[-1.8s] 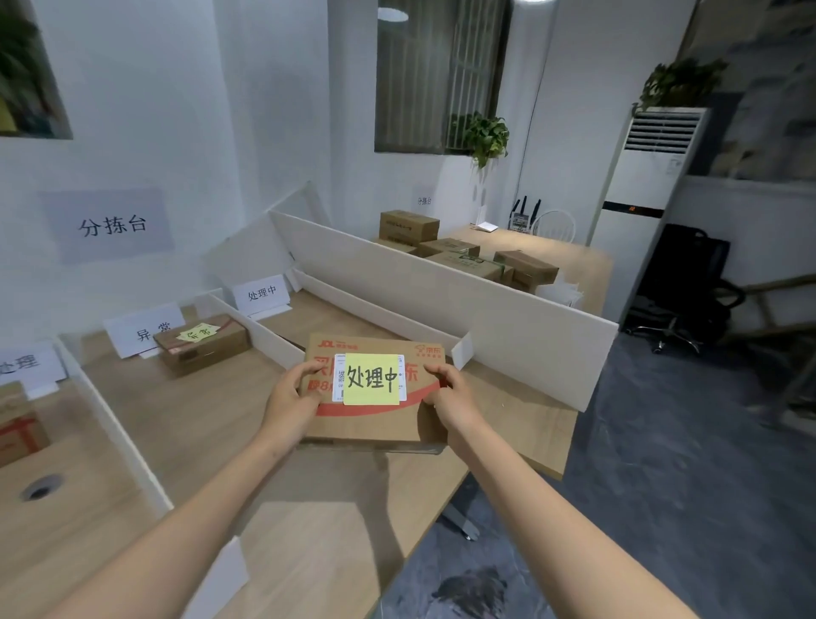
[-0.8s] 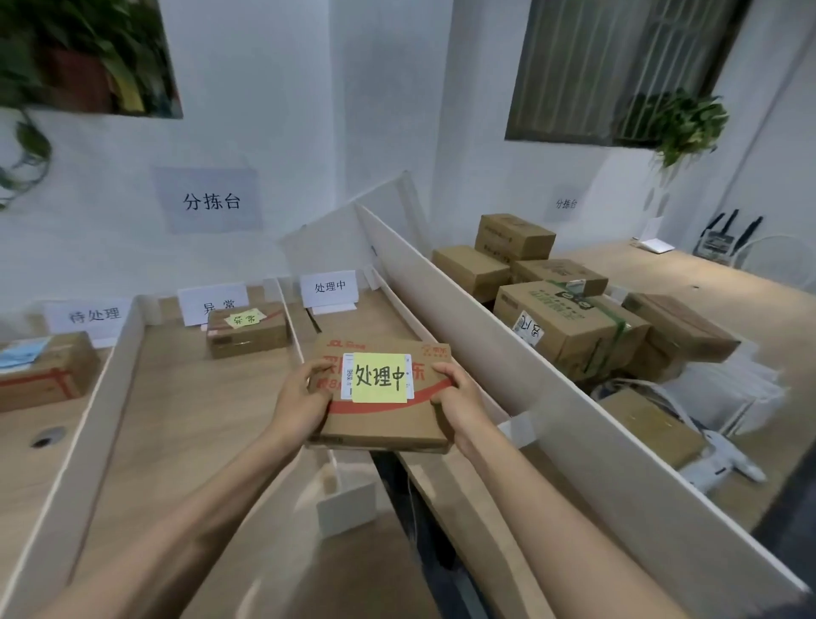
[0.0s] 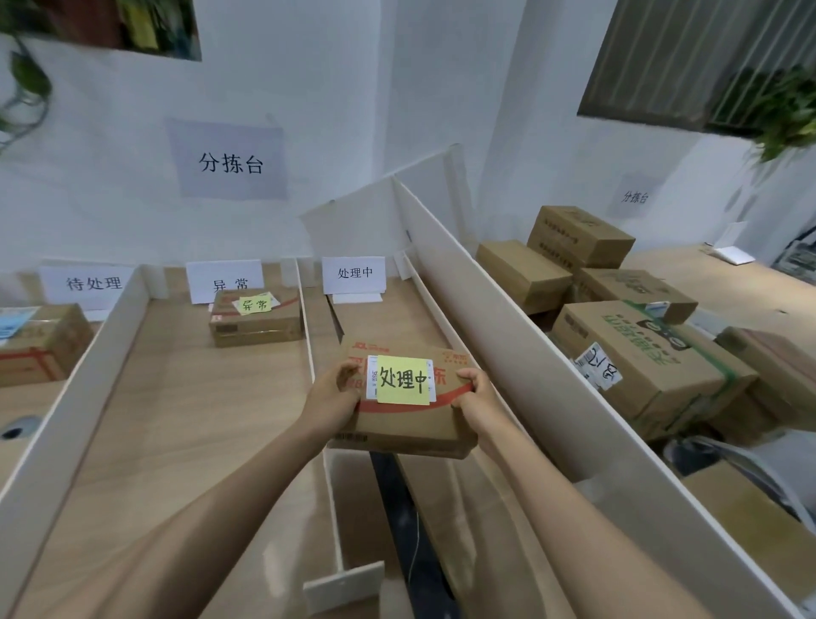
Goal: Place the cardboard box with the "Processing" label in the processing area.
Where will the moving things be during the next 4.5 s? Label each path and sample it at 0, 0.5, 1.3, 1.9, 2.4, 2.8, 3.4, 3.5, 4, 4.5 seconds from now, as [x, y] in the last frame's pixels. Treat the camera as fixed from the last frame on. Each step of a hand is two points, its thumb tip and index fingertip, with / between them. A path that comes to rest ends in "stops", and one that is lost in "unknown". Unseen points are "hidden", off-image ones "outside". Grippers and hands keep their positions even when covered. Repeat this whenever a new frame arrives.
flat cardboard box with red print and "处理中" (Processing) label: [404, 396] [392, 392] [389, 399] [391, 395] [409, 348] [419, 323] [410, 305] [410, 304] [408, 302] [401, 310]
left hand: [361, 384]/[362, 361] [364, 382]/[361, 368] [369, 396]/[367, 382] [369, 438]/[360, 400] [398, 384]/[389, 354] [410, 357]/[402, 328] [403, 333]/[395, 308] [403, 332]/[395, 307] [402, 325]/[392, 304] [385, 311]/[375, 294]
right hand: [454, 394]/[457, 371] [440, 394]/[434, 372] [427, 394]/[422, 378] [410, 485]/[413, 424] [431, 390]/[436, 353] [439, 354]/[444, 325] [431, 329]/[432, 305] [431, 328]/[431, 304] [431, 325]/[431, 300] [428, 318]/[428, 305]

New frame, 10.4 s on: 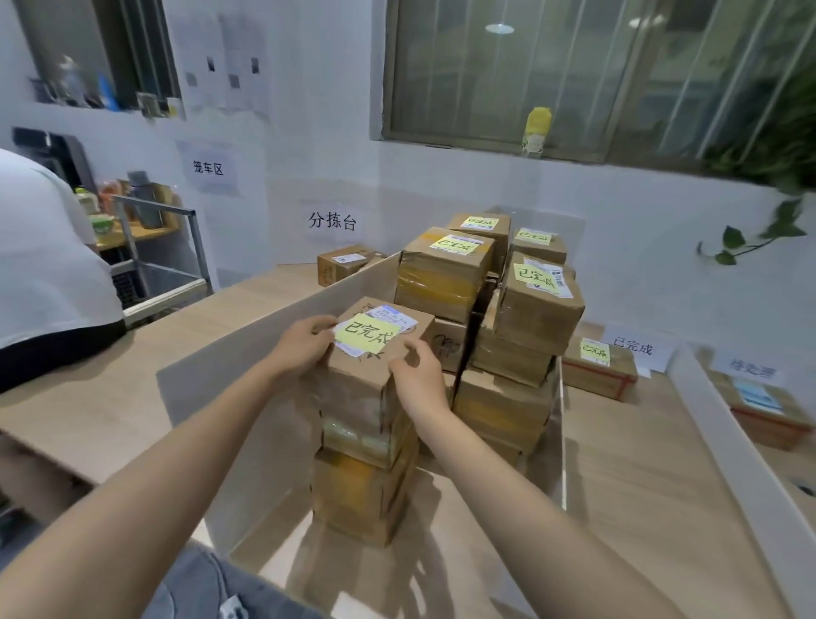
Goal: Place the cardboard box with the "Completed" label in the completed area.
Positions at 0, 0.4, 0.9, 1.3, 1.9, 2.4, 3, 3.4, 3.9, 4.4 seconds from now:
small cardboard box with "已完成" (Completed) label: [371, 355] [369, 352] [394, 323] [542, 361] outside outside [767, 354] [730, 379] [698, 405] [677, 405]
left hand: [330, 331]/[345, 325] [332, 334]/[343, 316] [351, 338]/[368, 296] [524, 415]/[543, 358] outside outside [757, 360]/[761, 335] [725, 378]/[726, 361] [693, 402]/[689, 383] [671, 399]/[666, 386]
right hand: [399, 358]/[402, 334] [401, 365]/[406, 334] [451, 368]/[447, 312] [657, 445]/[639, 364] outside outside outside [788, 406]/[777, 375] [746, 421]/[730, 400] [720, 417]/[706, 400]

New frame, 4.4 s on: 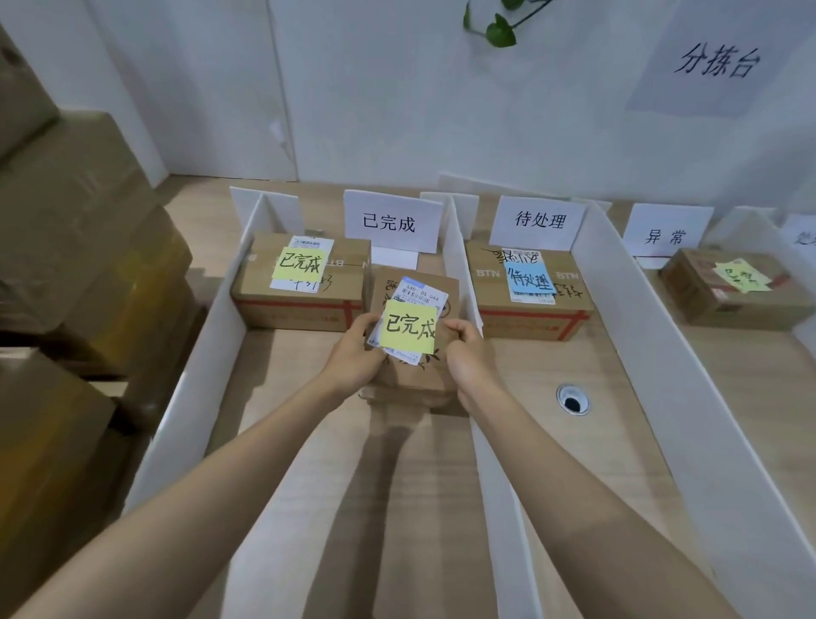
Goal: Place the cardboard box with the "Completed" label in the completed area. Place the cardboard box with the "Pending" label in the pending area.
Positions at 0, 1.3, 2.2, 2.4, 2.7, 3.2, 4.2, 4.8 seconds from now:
small cardboard box with "已完成" (Completed) label: [412, 336] [404, 292] stops
left hand: [384, 347]/[385, 317] [395, 356]/[393, 310] [370, 282]/[374, 281] [348, 261]/[359, 256] [264, 271]/[281, 232] unknown
right hand: [457, 355]/[445, 322] [407, 365]/[425, 314] [432, 294]/[424, 281] [432, 283]/[422, 265] [434, 287]/[417, 257] [297, 565]/[266, 415] unknown

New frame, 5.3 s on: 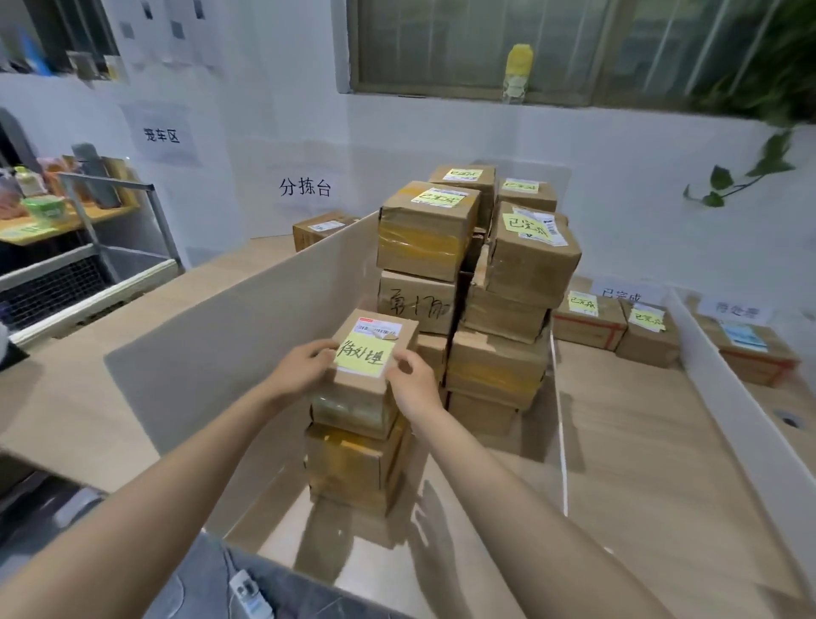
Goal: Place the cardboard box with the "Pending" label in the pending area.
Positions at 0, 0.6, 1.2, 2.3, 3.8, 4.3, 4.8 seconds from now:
small cardboard box with yellow "待处理" (Pending) label: [365, 370] [391, 360] [658, 412] outside outside outside outside
left hand: [332, 350]/[343, 343] [348, 360]/[366, 339] [599, 423]/[618, 392] outside outside outside outside
right hand: [393, 368]/[393, 349] [430, 390]/[423, 349] [730, 444]/[707, 408] outside outside outside outside

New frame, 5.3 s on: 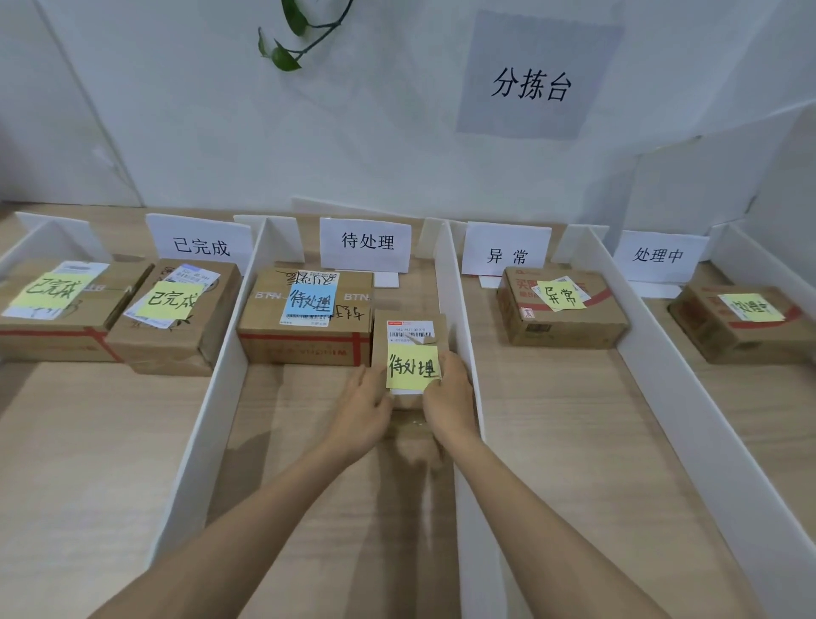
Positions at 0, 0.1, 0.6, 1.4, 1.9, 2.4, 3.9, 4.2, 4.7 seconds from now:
small cardboard box with yellow "待处理" (Pending) label: [412, 368] [412, 363] [410, 342] [393, 303] [396, 312] stops
left hand: [384, 397]/[392, 362] [385, 413]/[388, 371] [387, 423]/[384, 383] [375, 359]/[377, 317] [354, 348]/[354, 321] [275, 310]/[273, 265] unknown
right hand: [441, 388]/[429, 353] [433, 400]/[431, 358] [416, 425]/[421, 370] [396, 367]/[401, 319] [407, 348]/[403, 314] [396, 295]/[394, 257] unknown

